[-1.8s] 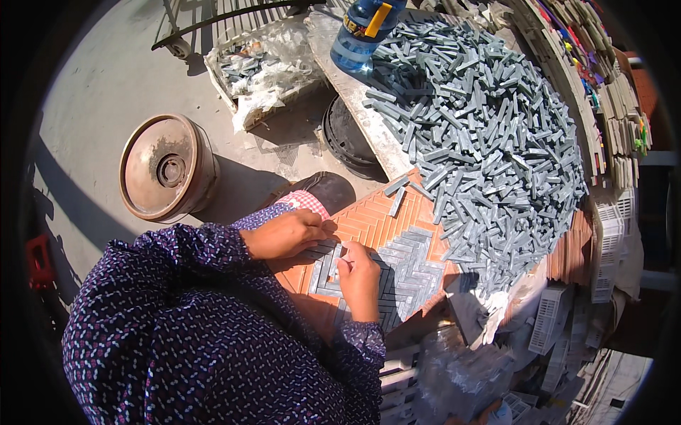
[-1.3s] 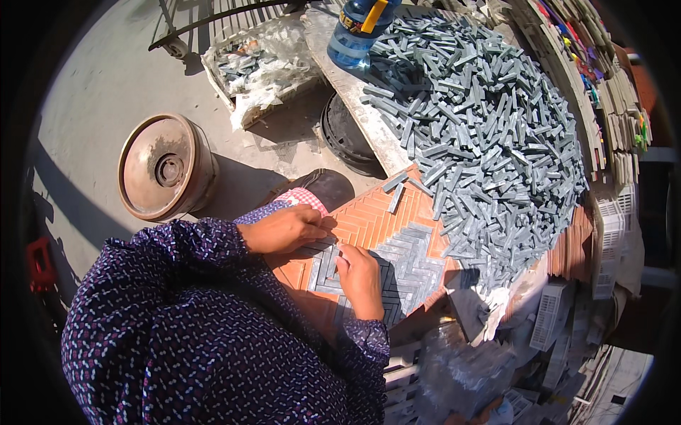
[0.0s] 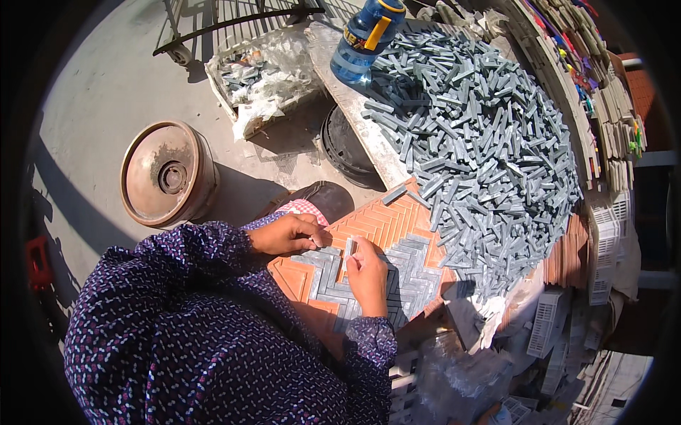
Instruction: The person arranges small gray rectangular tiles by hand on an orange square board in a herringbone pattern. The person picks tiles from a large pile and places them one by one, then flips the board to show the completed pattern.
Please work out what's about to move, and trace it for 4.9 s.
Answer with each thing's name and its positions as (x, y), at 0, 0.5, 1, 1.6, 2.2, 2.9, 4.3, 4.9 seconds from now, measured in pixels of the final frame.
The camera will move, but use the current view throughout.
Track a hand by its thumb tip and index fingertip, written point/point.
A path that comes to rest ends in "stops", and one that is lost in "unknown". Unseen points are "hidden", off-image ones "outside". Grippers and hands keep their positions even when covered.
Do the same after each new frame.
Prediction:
gray rectangular tile: (347, 253) (343, 266) (343, 267) hidden hidden hidden hidden hidden
gray rectangular tile: (394, 194) (394, 194) (394, 194) (400, 182) (333, 243) (336, 245) hidden hidden
gray rectangular tile: (418, 199) (418, 199) (418, 199) (418, 199) (414, 197) (353, 257) (350, 260) hidden
gray rectangular tile: hidden hidden hidden hidden hidden hidden (415, 206) (404, 221)
left hand: (314, 249)/(321, 245) (317, 249)/(321, 245) (341, 228)/(342, 224) (390, 200)/(387, 187) (320, 243)/(327, 234) (322, 243)/(334, 236) (334, 227)/(337, 223) (368, 236)/(375, 213)
right hand: (350, 258)/(356, 238) (350, 259)/(353, 250) (341, 271)/(353, 256) (351, 262)/(356, 254) (410, 200)/(414, 192) (357, 249)/(360, 242) (418, 199)/(426, 195) (428, 216)/(449, 197)

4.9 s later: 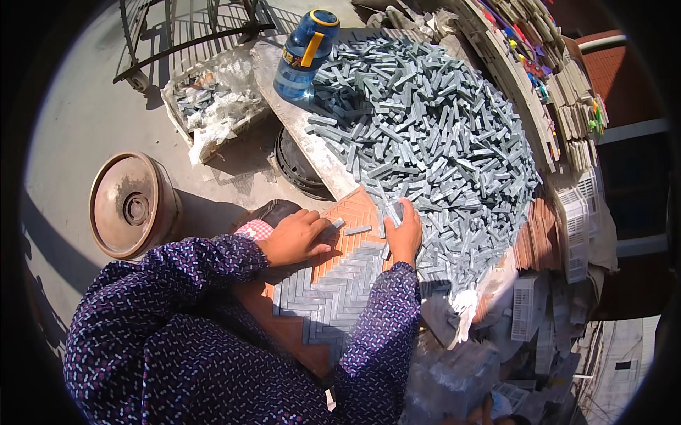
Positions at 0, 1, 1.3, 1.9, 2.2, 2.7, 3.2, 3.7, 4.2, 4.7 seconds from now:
gray rectangular tile: (358, 229) (335, 238) (323, 255) (316, 263) (316, 268) (311, 273) hidden hidden hidden hidden
bunch of gray tiles: (393, 212) (366, 238) stops
gray rectangular tile: hidden hidden (330, 239) (330, 239) (330, 239) (330, 239) (331, 238) (308, 247) (310, 248) hidden
gray rectangular tile: hidden hidden hidden hidden hidden hidden hidden (349, 235) (323, 260) (319, 263)
left hand: (324, 248)/(328, 225) (285, 256)/(296, 246) (289, 256)/(306, 247) (290, 251)/(302, 247) (288, 256)/(301, 249) (289, 253)/(301, 247) (325, 244)/(337, 234) (294, 250)/(300, 241) (296, 250)/(307, 240) (297, 247)/(302, 241)
right hand: (384, 222)/(403, 201) (335, 244)/(338, 234) (321, 259)/(329, 247) (322, 256)/(325, 246) (323, 264)/(326, 254) (316, 267)/(325, 259) (334, 254)/(343, 245) (342, 241)/(352, 233) (321, 275)/(330, 267) (325, 256)/(330, 242)

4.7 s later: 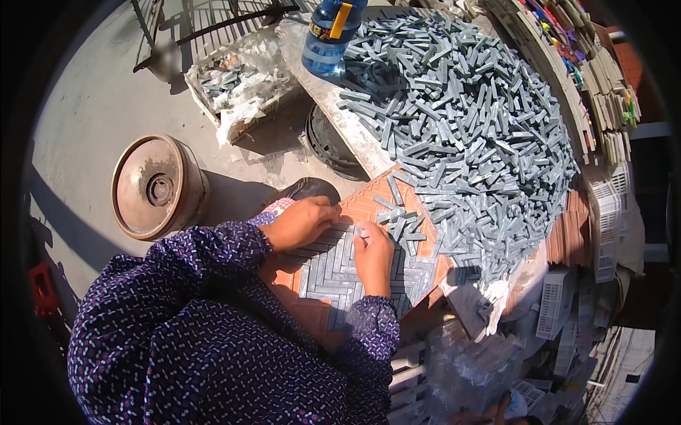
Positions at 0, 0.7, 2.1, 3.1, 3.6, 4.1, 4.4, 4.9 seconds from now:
gray rectangular tile: hidden hidden hidden hidden hidden (410, 211) (407, 219) (407, 232)
left hand: (328, 227)/(333, 221) (349, 213)/(347, 210) (346, 221)/(356, 214) (357, 208)/(373, 197) (348, 216)/(358, 207) (352, 215)/(359, 211) (355, 220)/(365, 210) (390, 238)/(390, 220)
right hand: (356, 237)/(362, 223) (391, 239)/(403, 236) (388, 226)/(391, 216) (388, 213)/(396, 204) (377, 226)/(380, 215) (400, 214)/(413, 207) (398, 221)/(405, 215) (398, 240)/(413, 230)

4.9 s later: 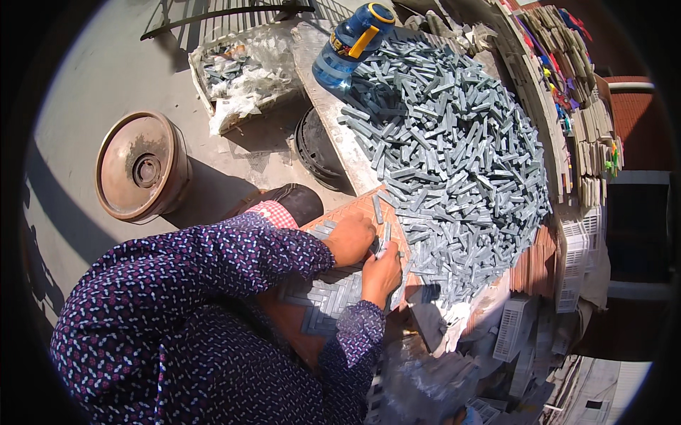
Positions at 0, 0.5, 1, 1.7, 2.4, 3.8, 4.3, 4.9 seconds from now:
gray rectangular tile: (378, 209) (378, 209) (378, 209) (381, 203) (354, 210) hidden hidden hidden
gray rectangular tile: (382, 249) (361, 235) (360, 235) hidden hidden hidden hidden hidden
gray rectangular tile: hidden hidden hidden (389, 232) (369, 230) (368, 231) (371, 244) (375, 231)
left hand: (366, 252)/(368, 235) (336, 223)/(345, 213) (338, 222)/(348, 215) (374, 213)/(379, 209) (347, 215)/(356, 212) (343, 224)/(351, 220) (360, 256)/(366, 257) (343, 230)/(352, 223)
right hand: (373, 255)/(388, 247) (363, 237)/(371, 221) (362, 237)/(369, 221) (385, 237)/(393, 235) (371, 229)/(377, 219) (370, 234)/(373, 223) (388, 240)/(381, 235) (380, 229)/(386, 218)

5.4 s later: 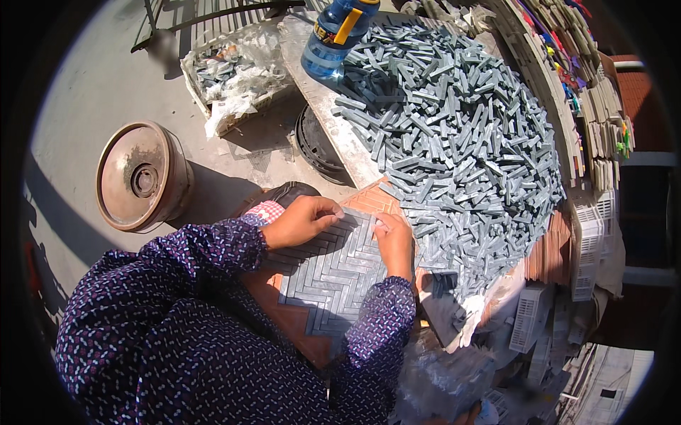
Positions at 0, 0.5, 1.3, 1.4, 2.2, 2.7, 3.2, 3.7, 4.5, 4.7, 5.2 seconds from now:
gray rectangular tile: hidden hidden hidden hidden (402, 245) (393, 215) (400, 213) (383, 202) (375, 203) stops
left hand: (335, 220)/(341, 215) (352, 256)/(372, 233) (374, 196)/(385, 186) (378, 195)/(386, 184) (357, 205)/(370, 198) (357, 207)/(365, 202) (355, 209)/(369, 203) (354, 200)/(364, 195) (361, 202)/(368, 196) (359, 201)/(370, 196) (342, 255)/(369, 237)
right hand: (377, 228)/(378, 215) (407, 256)/(412, 249) (374, 221)/(388, 206) (373, 224)/(385, 208) (397, 253)/(406, 244) (382, 222)/(395, 209) (389, 221)/(401, 208) (390, 202)/(394, 196) (382, 207)/(384, 209) (384, 216)/(386, 213) (376, 229)/(379, 224)

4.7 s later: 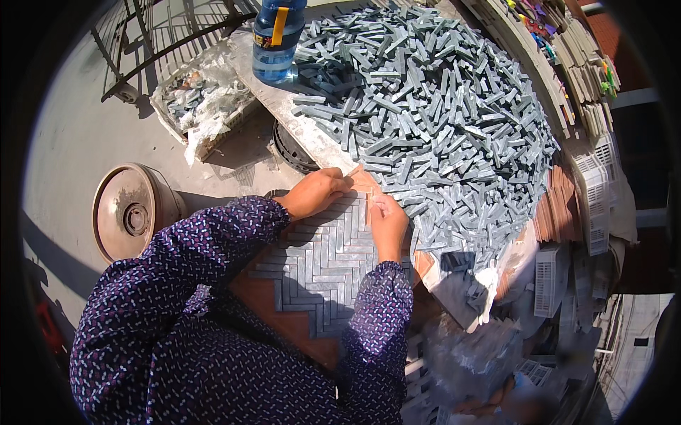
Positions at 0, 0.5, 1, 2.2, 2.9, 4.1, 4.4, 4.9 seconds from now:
left hand: (340, 196)/(350, 188) (334, 253)/(356, 229) (329, 269)/(349, 235) (328, 269)/(347, 238) (329, 268)/(348, 238) (187, 95)/(193, 100) (200, 164)/(206, 166) (230, 183)/(234, 185)
right hand: (371, 205)/(372, 202) (364, 220)/(366, 214) (362, 224)/(361, 213) (354, 218)/(362, 212) (356, 214)/(364, 207) (391, 251)/(394, 247) (405, 204)/(415, 208) (388, 227)/(394, 219)

